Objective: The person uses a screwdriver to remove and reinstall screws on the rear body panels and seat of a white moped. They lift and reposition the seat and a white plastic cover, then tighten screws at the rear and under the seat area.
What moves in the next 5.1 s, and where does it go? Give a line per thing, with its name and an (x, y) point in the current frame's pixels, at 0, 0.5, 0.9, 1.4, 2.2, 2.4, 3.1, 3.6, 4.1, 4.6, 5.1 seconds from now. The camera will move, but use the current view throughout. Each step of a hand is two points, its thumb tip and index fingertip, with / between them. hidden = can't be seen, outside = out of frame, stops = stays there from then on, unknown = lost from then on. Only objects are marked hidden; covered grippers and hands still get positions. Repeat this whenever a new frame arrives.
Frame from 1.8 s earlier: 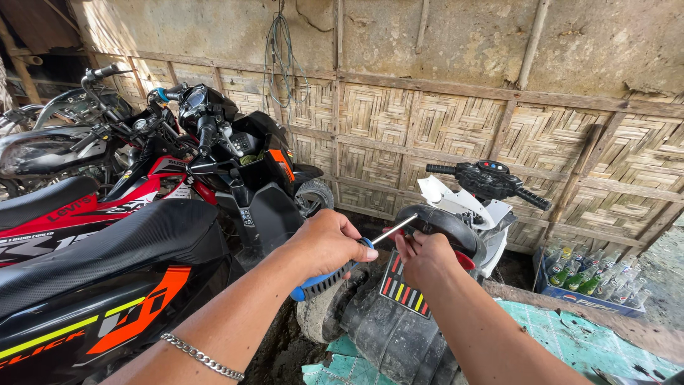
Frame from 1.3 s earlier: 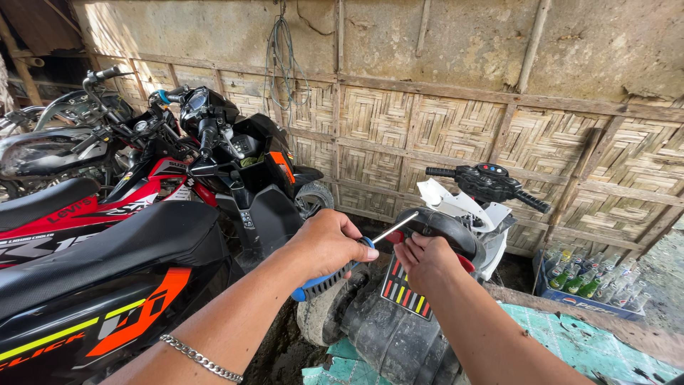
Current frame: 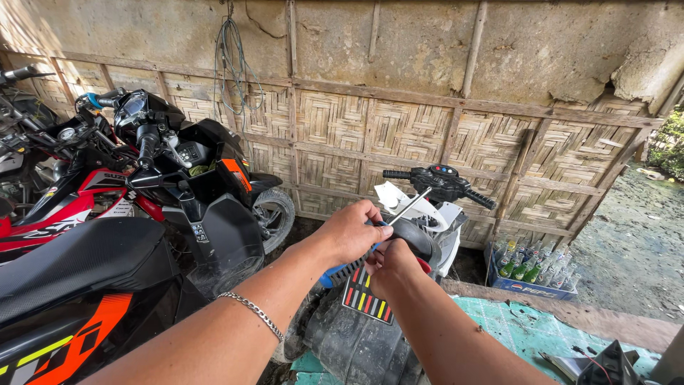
blue and black screwdriver: (376, 235) (375, 240) (375, 241) (373, 237) (347, 257) (346, 279) (367, 315) (367, 315) (360, 303) (356, 296) (360, 308)
left hand: (389, 232)/(377, 224) (389, 235)/(377, 228) (388, 239)/(376, 231) (386, 237)/(373, 229) (359, 247)/(346, 250) (355, 270)/(340, 271) (380, 308)/(364, 308) (380, 310)/(364, 313) (379, 311)/(359, 290) (371, 268)/(373, 281) (379, 315)/(344, 300)
right hand: (380, 240)/(378, 242) (383, 235)/(380, 246) (383, 239)/(382, 246) (381, 240)/(383, 252) (387, 258)/(384, 260) (393, 258)/(388, 258) (393, 257)/(390, 266) (385, 261)/(388, 275) (391, 255)/(398, 270) (392, 254)/(385, 267) (390, 256)/(391, 269)

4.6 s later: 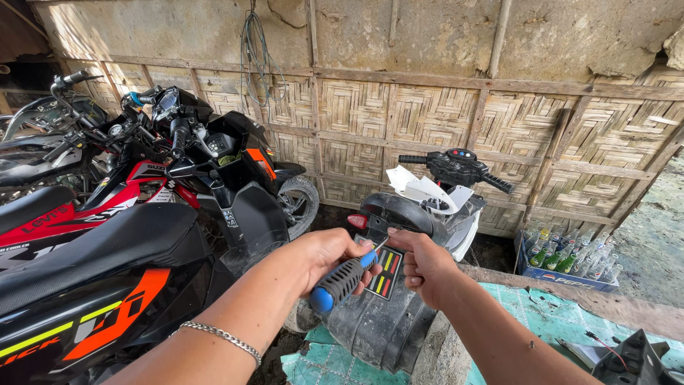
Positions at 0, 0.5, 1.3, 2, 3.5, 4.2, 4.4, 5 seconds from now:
blue and black screwdriver: (357, 268) (360, 279) (356, 272) (349, 276) (354, 257) (365, 249) (355, 255) (356, 241)
left hand: (371, 243)/(373, 256) (377, 285)/(347, 272) (362, 262)/(354, 273) (373, 262)/(368, 275) (365, 237)/(373, 255) (364, 254)/(357, 239) (354, 237)/(359, 256) (355, 239)/(346, 233)
right hand: (394, 232)/(388, 245) (394, 234)/(394, 247) (406, 232)/(405, 247) (394, 240)/(403, 247) (396, 242)/(399, 245) (397, 242)/(403, 246) (397, 242)/(405, 247) (397, 242)/(408, 249)

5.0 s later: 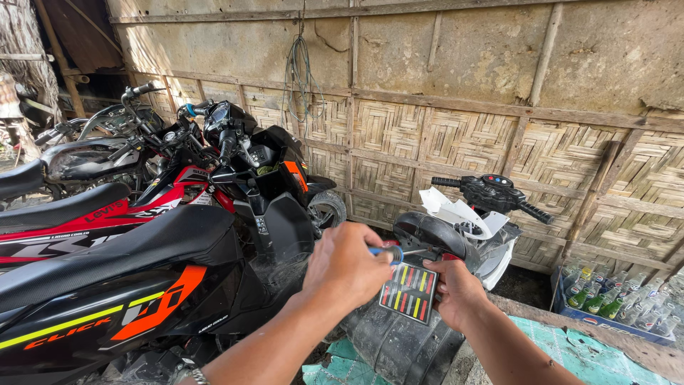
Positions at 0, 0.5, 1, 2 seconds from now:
left hand: (388, 253)/(379, 246) (389, 272)/(369, 254) (397, 277)/(369, 256) (388, 285)/(371, 247)

